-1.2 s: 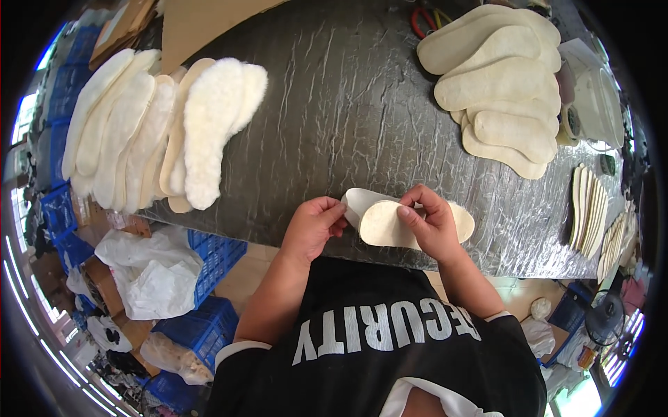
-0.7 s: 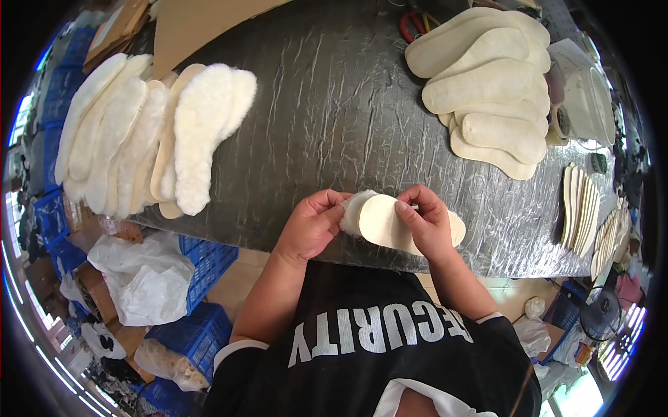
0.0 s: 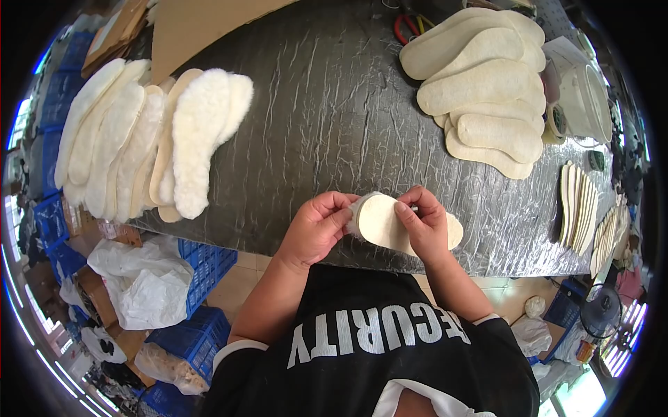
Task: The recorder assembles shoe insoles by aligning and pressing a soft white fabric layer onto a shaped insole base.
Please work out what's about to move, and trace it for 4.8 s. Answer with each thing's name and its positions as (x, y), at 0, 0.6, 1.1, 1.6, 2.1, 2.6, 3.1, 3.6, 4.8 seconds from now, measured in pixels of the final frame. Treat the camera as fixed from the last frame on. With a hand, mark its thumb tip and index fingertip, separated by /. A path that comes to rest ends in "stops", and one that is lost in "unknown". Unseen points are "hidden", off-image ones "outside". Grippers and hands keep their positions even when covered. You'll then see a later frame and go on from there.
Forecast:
cream insole with white fleece layer: (404, 224) (406, 227) (401, 236) (382, 245) (378, 245) (370, 246) (364, 236) (367, 245) (359, 252)
left hand: (346, 210)/(355, 205) (347, 221)/(348, 222) (325, 243)/(323, 244) (298, 249)/(297, 248) (296, 253)/(295, 251) unknown
right hand: (394, 206)/(397, 208) (388, 214)/(396, 212) (370, 237)/(386, 223) (369, 245)/(377, 235) (365, 243)/(374, 234) (370, 243)/(374, 228) (379, 237)/(382, 215) (387, 242)/(382, 233) (379, 256)/(374, 246)

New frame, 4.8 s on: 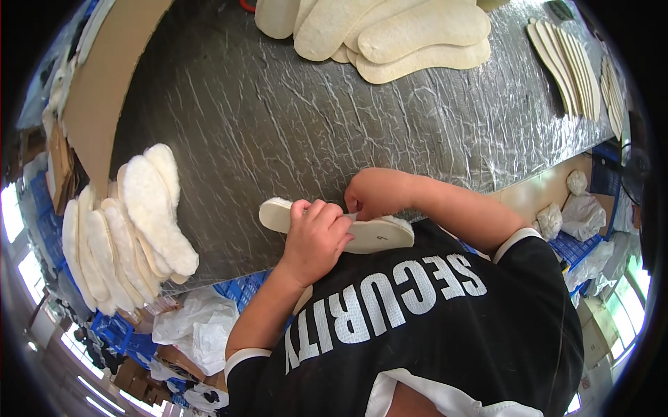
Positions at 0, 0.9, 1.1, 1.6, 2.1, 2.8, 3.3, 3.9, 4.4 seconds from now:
cream insole with white fleece layer: (339, 229) (332, 223) (333, 224) (335, 224) (337, 224) (343, 221) (347, 211) (350, 213) (354, 213)
left hand: (348, 236)/(347, 228) (342, 217)/(335, 214) (342, 219)/(336, 217) (328, 227)/(320, 200) (335, 230)/(326, 211) (336, 215)/(320, 197) (340, 231)/(318, 220) (332, 223)/(320, 212) (334, 209)/(328, 209)
right hand: (364, 221)/(356, 212) (371, 208)/(360, 210) (370, 208)/(359, 212) (371, 228)/(362, 212) (372, 225)/(364, 210) (347, 198)/(348, 194) (353, 197)/(348, 210) (356, 219)/(355, 228) (357, 219)/(357, 232)

